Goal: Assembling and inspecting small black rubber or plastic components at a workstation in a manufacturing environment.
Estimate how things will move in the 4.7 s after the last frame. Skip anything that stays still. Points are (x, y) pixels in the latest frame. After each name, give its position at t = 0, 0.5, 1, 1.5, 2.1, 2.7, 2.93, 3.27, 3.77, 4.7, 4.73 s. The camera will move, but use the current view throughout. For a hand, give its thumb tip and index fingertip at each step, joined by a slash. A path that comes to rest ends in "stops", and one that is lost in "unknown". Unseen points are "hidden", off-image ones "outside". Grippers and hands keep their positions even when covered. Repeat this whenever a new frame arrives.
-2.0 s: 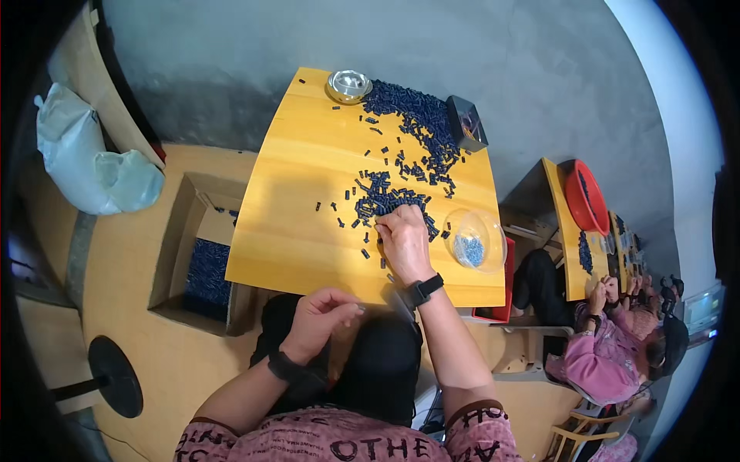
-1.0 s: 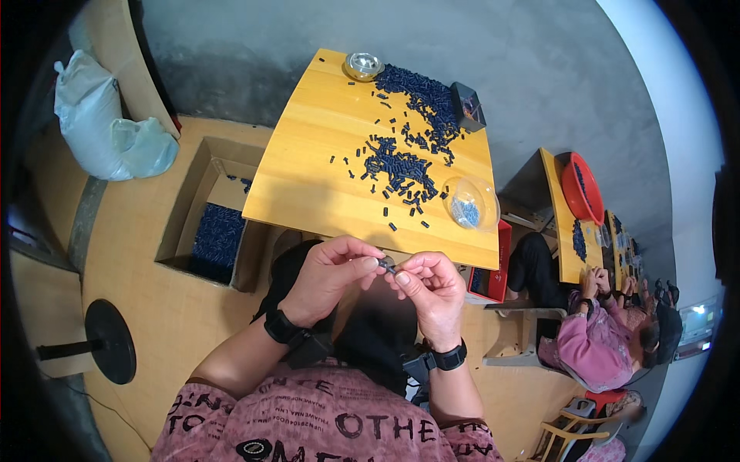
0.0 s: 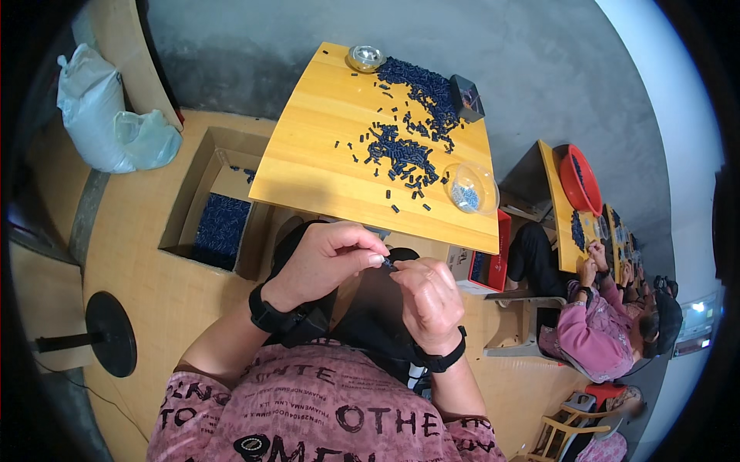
small black plastic housing: (386, 262) (381, 261) (380, 261) (379, 264) (375, 262) (374, 267) (377, 260) (373, 254) (365, 215) hidden hidden
left hand: (379, 259)/(384, 254) (374, 256)/(380, 255) (372, 255)/(378, 253) (372, 260)/(375, 258) (369, 256)/(371, 257) (369, 263)/(372, 263) (371, 255)/(376, 252) (367, 248)/(377, 245) (365, 207)/(368, 202) (365, 184)/(365, 177) (366, 184)/(366, 178)
right hand: (407, 281)/(403, 272) (400, 282)/(396, 274) (399, 280)/(397, 275) (398, 285)/(391, 276) (393, 280)/(392, 274) (382, 277)/(384, 272) (376, 270)/(387, 263) (376, 262)/(387, 255) (371, 216)/(376, 217) (367, 185)/(375, 186) (367, 185)/(375, 186)

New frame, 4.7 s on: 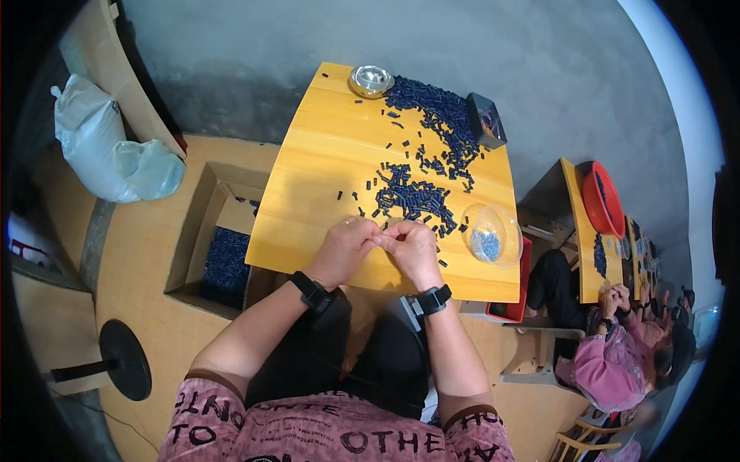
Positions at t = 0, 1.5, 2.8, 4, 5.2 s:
small black plastic housing: hidden hidden hidden (366, 208) (356, 260)
left hand: (374, 240)/(374, 234) (221, 256)/(219, 250) (363, 220)/(345, 184) (360, 209)/(364, 205) (351, 266)/(358, 258)
right hand: (376, 239)/(385, 239) (433, 238)/(427, 235) (427, 263)/(428, 260) (489, 244)/(490, 239) (490, 245)/(481, 238)

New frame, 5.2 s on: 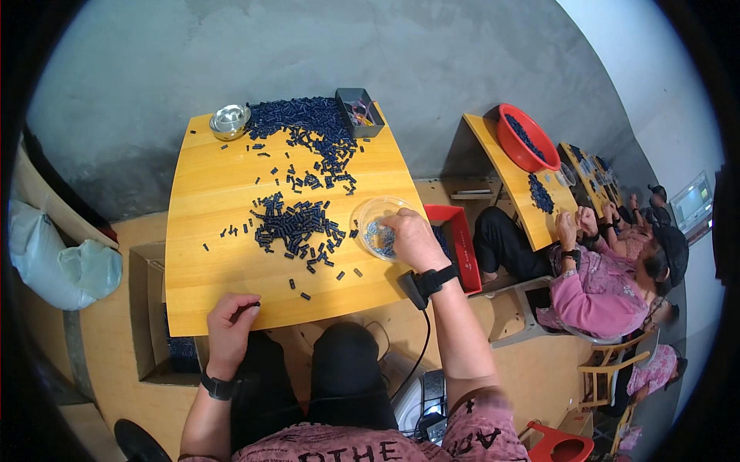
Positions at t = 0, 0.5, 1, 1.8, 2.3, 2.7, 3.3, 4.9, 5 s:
small black plastic housing: (256, 304) (256, 308) (261, 311) (265, 323) (259, 326) (261, 324) (273, 322) (283, 368) (285, 369)
tiny light blue piece: hidden hidden hidden hidden hidden hidden (383, 236) (288, 372) (287, 374)
left hand: (254, 311)/(256, 301) (256, 316)/(257, 307) (261, 318)/(262, 309) (264, 330)/(265, 319) (259, 334)/(259, 324) (260, 330)/(260, 320) (270, 329)/(273, 315) (271, 369)/(273, 365) (274, 371)/(275, 367)
right hand: (396, 237)/(384, 234) (385, 239)/(380, 235) (376, 236)/(376, 233) (396, 229)/(395, 224) (396, 225)/(391, 218) (374, 236)/(374, 232) (388, 240)/(390, 235) (298, 374)/(304, 370) (299, 374)/(302, 377)

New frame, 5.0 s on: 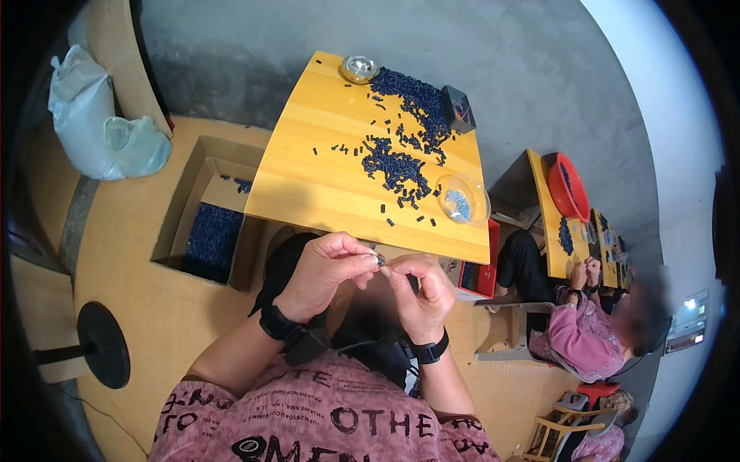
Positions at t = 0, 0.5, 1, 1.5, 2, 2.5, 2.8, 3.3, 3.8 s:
small black plastic housing: (380, 261) (373, 263) (372, 265) (372, 270) (360, 258) (331, 238) (327, 231) (326, 225) (326, 222)
left hand: (369, 260)/(370, 257) (366, 263)/(365, 266) (361, 259)/(362, 260) (364, 268)/(362, 268) (352, 254)/(353, 251) (325, 235)/(328, 229) (319, 228)/(323, 221) (317, 224)/(322, 216) (319, 221)/(324, 213)
right hand: (391, 269)/(399, 267) (381, 275)/(385, 273) (380, 274)/(380, 264) (379, 277)/(378, 270) (370, 262)/(369, 255) (385, 196)/(385, 190) (378, 184)/(373, 175) (369, 178)/(367, 173) (371, 184)/(370, 179)

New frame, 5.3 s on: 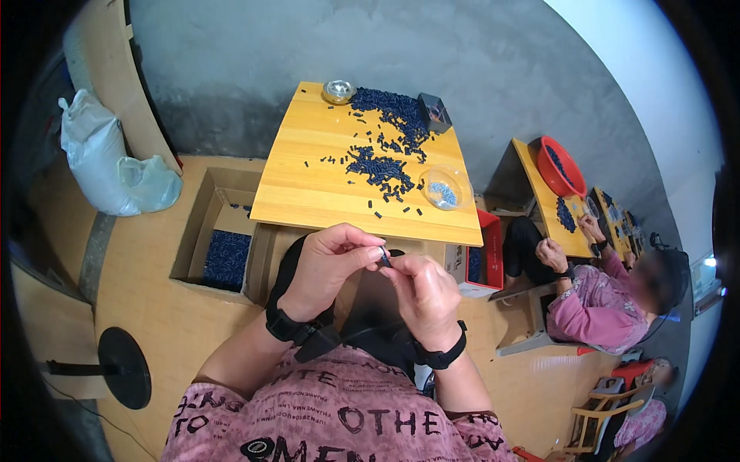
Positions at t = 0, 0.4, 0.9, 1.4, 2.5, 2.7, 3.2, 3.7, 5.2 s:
small black plastic housing: (383, 254) (375, 264) (376, 258) (370, 258) (362, 232) (360, 232) (355, 218) (343, 201) hidden
left hand: (373, 253)/(378, 244) (374, 258)/(374, 255) (370, 256)/(376, 251) (365, 252)/(369, 243) (355, 231)/(360, 224) (354, 230)/(357, 224) (349, 218)/(353, 211) (341, 201)/(341, 195) (347, 198)/(344, 197)
right hand: (392, 270)/(400, 265) (389, 280)/(386, 269) (373, 273)/(392, 252) (369, 268)/(379, 245) (363, 240)/(372, 238) (362, 240)/(368, 235) (359, 226)/(367, 228) (345, 206)/(352, 206) (349, 199)/(352, 200)

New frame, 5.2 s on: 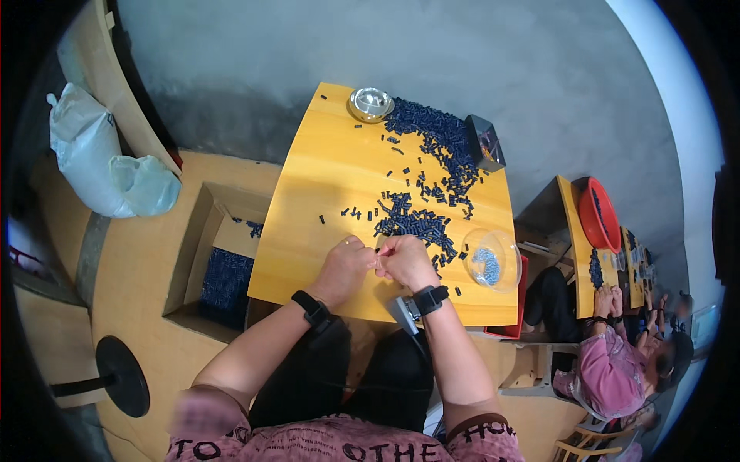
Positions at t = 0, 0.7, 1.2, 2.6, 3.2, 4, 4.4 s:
left hand: (373, 262)/(370, 262) (226, 278)/(225, 269) (306, 218)/(312, 210) (360, 230)/(348, 207) (372, 239)/(365, 204) (342, 218)/(347, 198) (346, 201)/(350, 195)
right hand: (375, 260)/(378, 262) (434, 298)/(432, 299) (413, 325)/(412, 325) (418, 329)/(417, 330) stops

